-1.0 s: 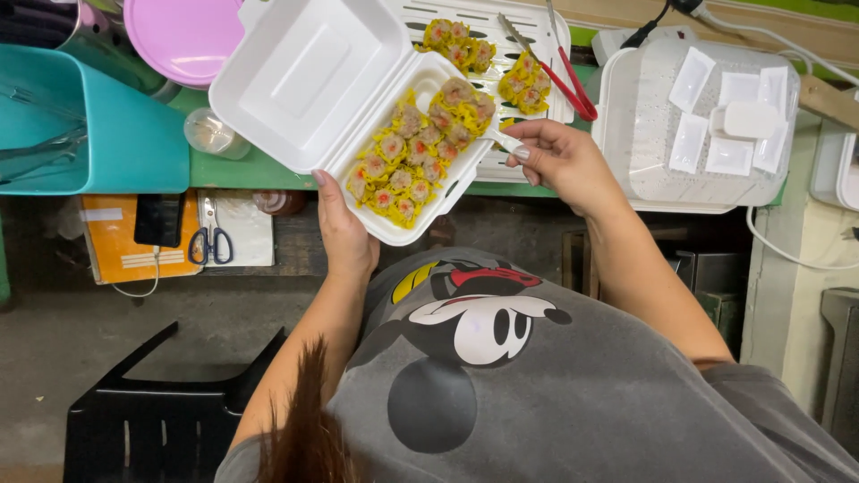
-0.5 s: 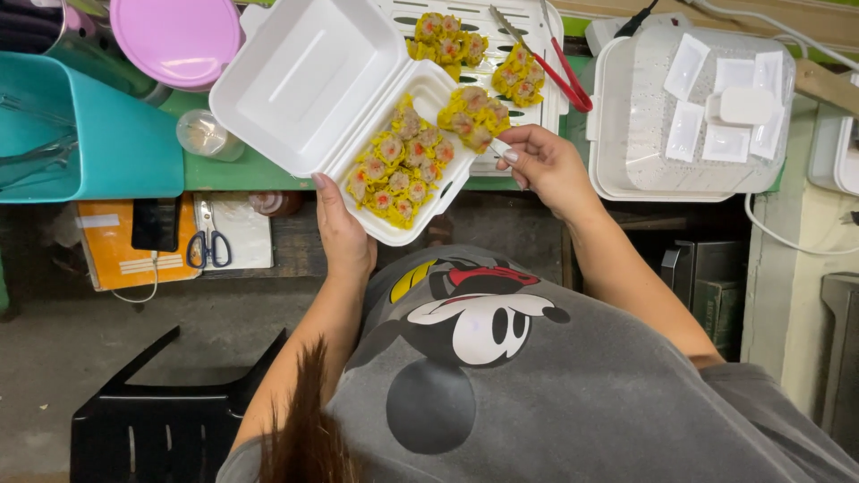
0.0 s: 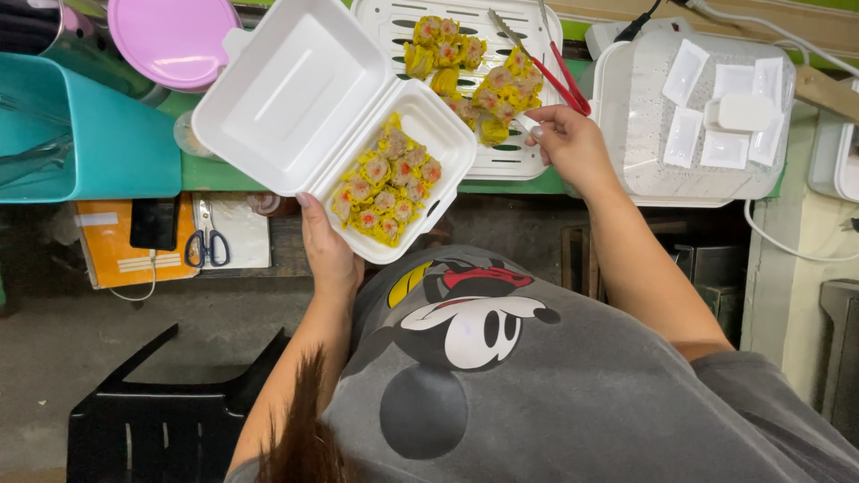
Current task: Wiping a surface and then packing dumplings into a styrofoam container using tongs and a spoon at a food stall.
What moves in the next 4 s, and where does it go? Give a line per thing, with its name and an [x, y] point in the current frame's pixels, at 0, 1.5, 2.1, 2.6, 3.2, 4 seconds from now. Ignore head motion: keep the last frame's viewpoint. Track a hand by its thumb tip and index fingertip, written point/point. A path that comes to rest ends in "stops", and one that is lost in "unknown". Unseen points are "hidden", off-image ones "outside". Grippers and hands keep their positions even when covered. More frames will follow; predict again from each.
white styrofoam clamshell container: [341, 133] [165, 134] [122, 117] [147, 114] [159, 103] [202, 80]
white plastic spoon: [523, 122] [428, 108] [424, 103] [498, 104] [475, 94] [480, 103]
clump of yellow dumplings: [494, 105] [472, 106] [472, 106] [472, 106] [472, 91] [471, 87]
left hand: [296, 199]/[323, 163] [103, 218]/[155, 150] [26, 205]/[113, 132] [55, 193]/[139, 128] [78, 176]/[157, 120] [125, 144]/[206, 105]
right hand: [536, 133]/[529, 118] [431, 146]/[439, 122] [420, 165]/[429, 124] [511, 131]/[514, 113] [504, 141]/[494, 128] [510, 154]/[499, 135]

